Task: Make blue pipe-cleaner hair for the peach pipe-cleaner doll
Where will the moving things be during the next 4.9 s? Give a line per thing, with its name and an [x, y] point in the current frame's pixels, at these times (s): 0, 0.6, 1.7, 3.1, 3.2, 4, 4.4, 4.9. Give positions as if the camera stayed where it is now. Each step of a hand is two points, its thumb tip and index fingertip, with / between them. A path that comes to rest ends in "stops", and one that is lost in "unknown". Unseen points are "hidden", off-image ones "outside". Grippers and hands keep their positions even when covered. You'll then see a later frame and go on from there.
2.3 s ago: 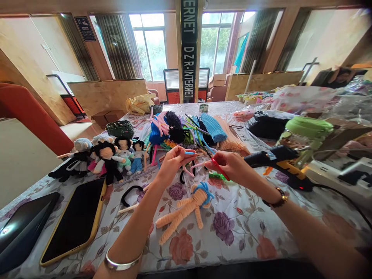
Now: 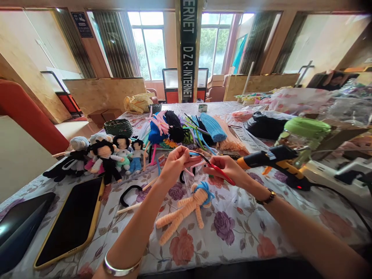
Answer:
short blue pipe-cleaner piece: [193, 154] [193, 155] [193, 154] [193, 154] [194, 154] [201, 161] stops
left hand: [193, 150]/[188, 155] [194, 150]/[188, 155] [191, 150]/[188, 154] [191, 149]/[190, 154] [194, 149]/[192, 154] [199, 155]/[200, 160] [199, 156]/[201, 161] [204, 157]/[202, 161]
right hand: [205, 172]/[214, 171] [205, 173]/[213, 171] [204, 171]/[213, 171] [202, 172]/[213, 171] [204, 166]/[214, 169] [206, 164]/[215, 161] [207, 164]/[217, 162] [206, 164]/[218, 161]

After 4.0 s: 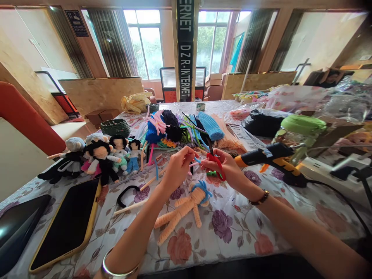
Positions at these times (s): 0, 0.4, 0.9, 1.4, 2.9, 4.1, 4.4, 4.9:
red-handled scissors: [214, 160] [215, 160] [216, 161] [215, 166] [210, 169] stops
short blue pipe-cleaner piece: [198, 160] [198, 161] [200, 160] [193, 153] [190, 153] [193, 148] stops
left hand: [196, 154]/[197, 159] [196, 155]/[198, 160] [201, 156]/[199, 160] [193, 149]/[192, 154] [191, 147]/[187, 152] [190, 148]/[190, 146] stops
right hand: [203, 163]/[212, 160] [203, 163]/[214, 161] [203, 163]/[215, 160] [206, 153]/[212, 167] [199, 172]/[211, 171] [200, 168]/[209, 168] [199, 168]/[209, 170] [197, 166]/[206, 172]

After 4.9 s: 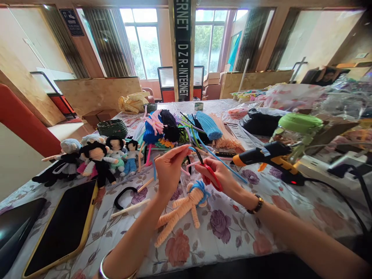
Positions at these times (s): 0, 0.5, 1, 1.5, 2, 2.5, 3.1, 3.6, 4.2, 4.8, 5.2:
left hand: [188, 150]/[189, 146] [191, 149]/[190, 146] [190, 149]/[191, 152] stops
right hand: [195, 167]/[204, 173] [195, 167]/[207, 172] [195, 168]/[208, 171] stops

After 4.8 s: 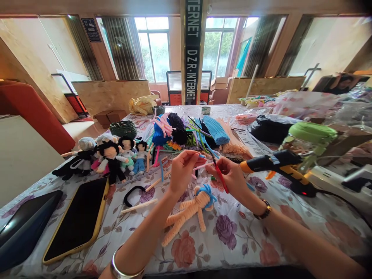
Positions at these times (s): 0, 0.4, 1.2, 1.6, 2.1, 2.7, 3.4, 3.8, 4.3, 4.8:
red-handled scissors: [218, 170] [215, 170] [230, 196] stops
short blue pipe-cleaner piece: [201, 157] [201, 157] [208, 163] [207, 163] [208, 161] [207, 164] [208, 164] [207, 163] [207, 163] [208, 161]
left hand: [201, 154]/[200, 156] [199, 154]/[199, 155] [207, 161]/[202, 158] [208, 164]/[204, 159] [206, 163]/[206, 162] [205, 166]/[206, 168] [206, 165]/[205, 171] [206, 164]/[204, 169] [205, 165]/[205, 168] [210, 204]/[202, 187]
right hand: [205, 168]/[218, 172] [209, 170]/[216, 173] [216, 171]/[218, 175] [211, 166]/[211, 169] [213, 162]/[211, 170] [211, 165]/[212, 173] [212, 167]/[215, 170] [212, 163]/[213, 167] [211, 162]/[212, 168] [213, 160]/[212, 163]

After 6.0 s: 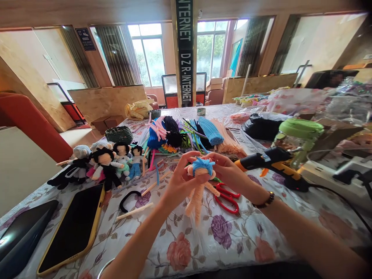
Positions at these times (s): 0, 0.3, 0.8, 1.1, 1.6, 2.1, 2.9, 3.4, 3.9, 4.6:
left hand: [209, 177]/[200, 155] [206, 174]/[206, 157] [203, 175]/[209, 164] [203, 176]/[209, 167] [200, 175]/[207, 167] [200, 172]/[205, 165] [202, 173]/[206, 171] [202, 177]/[206, 177] [201, 171]/[205, 169] [200, 172]/[204, 170]
right hand: [207, 163]/[203, 162] [208, 162]/[204, 161] [209, 157]/[207, 160] [209, 157]/[207, 161] [218, 148]/[212, 151] [215, 154]/[204, 153] [210, 161]/[201, 156] [210, 161]/[204, 155] [215, 155]/[207, 151] [212, 158]/[204, 154]

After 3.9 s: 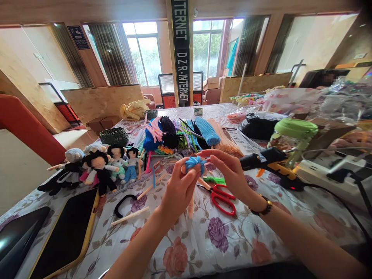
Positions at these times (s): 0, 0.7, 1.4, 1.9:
left hand: [197, 175]/[201, 172] [196, 175]/[200, 173] [197, 175]/[202, 169] [198, 177]/[194, 160]
right hand: [211, 157]/[202, 154] [208, 161]/[199, 157] [204, 162]/[198, 156] [201, 166]/[198, 159]

